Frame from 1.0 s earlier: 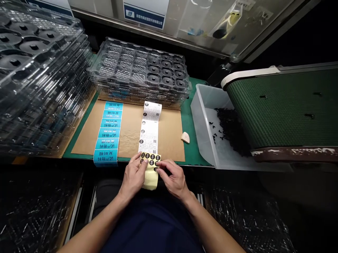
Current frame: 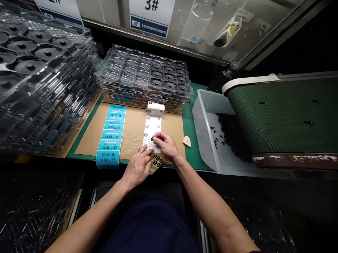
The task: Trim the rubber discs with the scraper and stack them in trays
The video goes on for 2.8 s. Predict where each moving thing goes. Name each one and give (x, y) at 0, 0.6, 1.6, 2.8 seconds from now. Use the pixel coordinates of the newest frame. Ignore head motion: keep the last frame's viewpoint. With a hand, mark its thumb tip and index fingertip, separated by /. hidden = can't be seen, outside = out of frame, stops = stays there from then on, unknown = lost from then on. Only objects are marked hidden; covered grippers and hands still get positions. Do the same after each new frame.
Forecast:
left hand: (153, 161)/(154, 165) (144, 167)/(148, 168) (144, 167)/(148, 168) (145, 158)/(151, 155)
right hand: (153, 138)/(153, 140) (146, 142)/(145, 144) (144, 143)/(144, 145) (154, 165)/(157, 167)

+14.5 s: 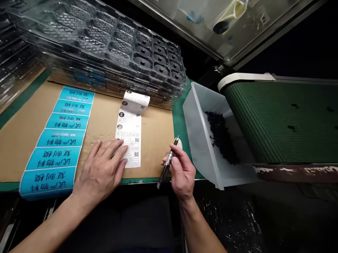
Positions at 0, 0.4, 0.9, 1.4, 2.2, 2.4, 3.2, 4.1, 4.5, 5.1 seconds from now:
white printed label strip: (130, 129) (130, 129) (130, 129) (130, 129) (131, 135) (132, 135) (132, 137) (135, 151) (134, 146) (135, 145)
black pen: (168, 162) (164, 158) (160, 161) (156, 164) (161, 156) (159, 158) (165, 156) (168, 163) (165, 161) (172, 157)
left hand: (124, 159)/(128, 147) (125, 159)/(129, 147) (125, 158)/(129, 147) (125, 158)/(130, 147) (125, 162)/(131, 151) (127, 162)/(132, 152) (130, 165)/(133, 156) (132, 167)/(139, 159) stops
right hand: (173, 157)/(175, 142) (153, 150)/(149, 146) (142, 152)/(138, 148) (139, 152)/(135, 151) (142, 146)/(139, 145) (141, 147)/(137, 146) (146, 146)/(143, 145) (151, 152)/(147, 149) (147, 150)/(145, 149) (152, 149)/(149, 146)

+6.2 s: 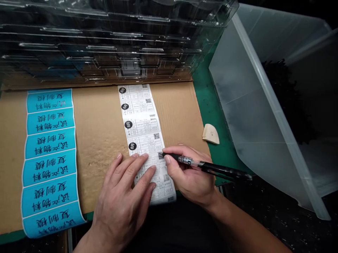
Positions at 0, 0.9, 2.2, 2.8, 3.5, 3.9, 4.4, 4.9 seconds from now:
white printed label strip: (146, 148) (151, 149) hidden (148, 163) (151, 168) (157, 171) (157, 175) (156, 174)
black pen: (205, 166) (195, 172) (191, 162) (202, 163) (186, 163) (199, 156) (186, 148) (197, 148)
left hand: (149, 181)/(156, 169) (155, 182)/(154, 160) unknown
right hand: (167, 155)/(162, 153) (164, 155)/(160, 154) (161, 150)/(157, 149) (167, 150)/(162, 145) (158, 151)/(153, 148) (163, 148)/(158, 145) (156, 142)/(151, 140) (162, 143)/(156, 138)

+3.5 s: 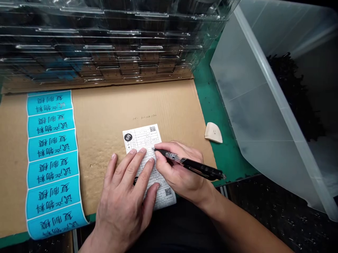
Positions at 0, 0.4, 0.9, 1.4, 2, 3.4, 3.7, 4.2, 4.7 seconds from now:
white printed label strip: (153, 169) (158, 172) (159, 176) (158, 175) (159, 184) hidden (167, 183) (143, 220) (155, 246)
black pen: (189, 164) (202, 156) (189, 148) (199, 148) (267, 94) hidden hidden hidden hidden
blue label strip: (53, 163) (53, 163) (53, 163) (53, 163) (53, 163) (53, 163) (53, 163) (53, 163) (56, 189)
right hand: (159, 152)/(154, 149) (165, 148)/(159, 145) (157, 142)/(152, 141) (163, 143)/(157, 139) (254, 106)/(230, 89) (227, 155)/(226, 153) (196, 201)/(191, 189) outside/(153, 220) outside/(156, 224)

